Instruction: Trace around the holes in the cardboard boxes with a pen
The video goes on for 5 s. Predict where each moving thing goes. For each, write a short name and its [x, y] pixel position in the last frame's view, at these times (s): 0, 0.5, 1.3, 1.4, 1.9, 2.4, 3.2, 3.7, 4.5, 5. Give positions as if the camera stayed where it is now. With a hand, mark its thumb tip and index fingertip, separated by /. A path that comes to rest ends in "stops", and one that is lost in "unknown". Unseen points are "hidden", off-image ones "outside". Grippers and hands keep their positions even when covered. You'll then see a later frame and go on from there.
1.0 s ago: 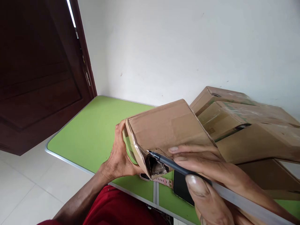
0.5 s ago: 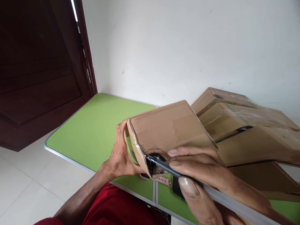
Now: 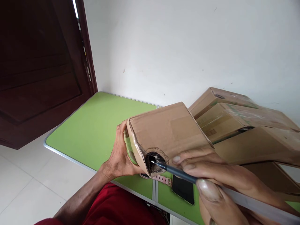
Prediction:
plain cardboard box with a corner hole: [166, 134] [164, 135] [162, 135] [159, 133] [159, 134] [146, 126] [144, 129] [150, 149] [166, 167] hidden
black and clear pen: [209, 186] [209, 184] [221, 191] [221, 192] [216, 191] [208, 143] hidden hidden hidden [168, 136]
left hand: [158, 176]/[132, 119] [155, 175]/[130, 122] [151, 170]/[128, 122] [148, 165]/[127, 122] [145, 162]/[125, 121] [138, 153]/[118, 120] [140, 152]/[123, 120] [133, 139]/[135, 130] [141, 144]/[141, 141] [162, 155]/[157, 141]

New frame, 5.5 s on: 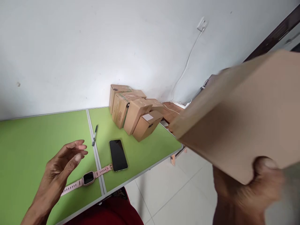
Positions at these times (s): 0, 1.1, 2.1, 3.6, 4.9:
plain cardboard box with a corner hole: hidden [157, 132] [142, 126] [134, 123] [134, 123]
cardboard box with a white label: [147, 125] [147, 125] [147, 125] [152, 120] [159, 122]
left hand: [82, 152]/[84, 145] [133, 146]/[129, 133] [125, 136]/[123, 130] [121, 137]/[117, 126] [122, 143]/[120, 130]

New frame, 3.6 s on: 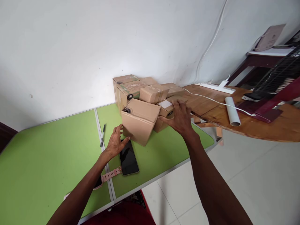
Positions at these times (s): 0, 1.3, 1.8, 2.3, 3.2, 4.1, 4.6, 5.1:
cardboard box with a white label: [167, 112] [171, 116] [161, 124] hidden hidden hidden [8, 190] outside
left hand: [128, 137]/[124, 124] [129, 144]/[126, 129] [121, 149]/[119, 135] [142, 183]/[114, 147] [40, 203]/[46, 165] unknown
right hand: [157, 115]/[170, 101] [170, 110]/[180, 104] unknown

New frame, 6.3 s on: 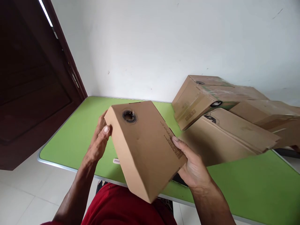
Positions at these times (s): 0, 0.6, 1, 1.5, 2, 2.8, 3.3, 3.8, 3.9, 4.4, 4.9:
cardboard box with a white label: [145, 149] [145, 142] [147, 152] [148, 155] [146, 159] [145, 153] stops
left hand: [110, 124]/[113, 110] [132, 134]/[125, 121] [145, 152]/[135, 128] [146, 154]/[137, 133] [138, 142]/[132, 133] [137, 141]/[132, 128] [135, 142]/[131, 128] stops
right hand: [170, 134]/[158, 136] [165, 148]/[162, 137] [157, 143]/[160, 131] [155, 147]/[159, 137] [151, 146]/[155, 138] [150, 143]/[156, 133] [150, 145]/[156, 135] [151, 146]/[158, 135] [152, 146]/[158, 135] [153, 148]/[160, 137] [153, 148]/[159, 137]

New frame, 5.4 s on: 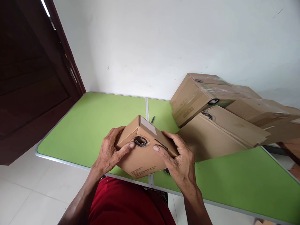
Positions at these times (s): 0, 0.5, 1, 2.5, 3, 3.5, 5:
cardboard box with a white label: [144, 149] [104, 128] hidden [162, 158] [160, 159] [160, 161] [135, 152]
black and clear pen: [153, 120] [153, 120] [153, 120] hidden hidden [208, 147] hidden
left hand: [133, 141]/[128, 130] [94, 128]/[91, 128] unknown
right hand: [154, 143]/[160, 134] [190, 124]/[183, 108] [169, 132]/[163, 130] unknown

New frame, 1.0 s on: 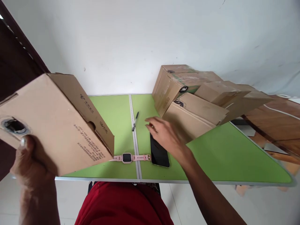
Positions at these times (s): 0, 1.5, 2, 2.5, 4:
cardboard box with a white label: hidden [132, 154] [130, 156] [132, 158] [116, 152]
black and clear pen: [135, 121] hidden hidden [138, 141] hidden

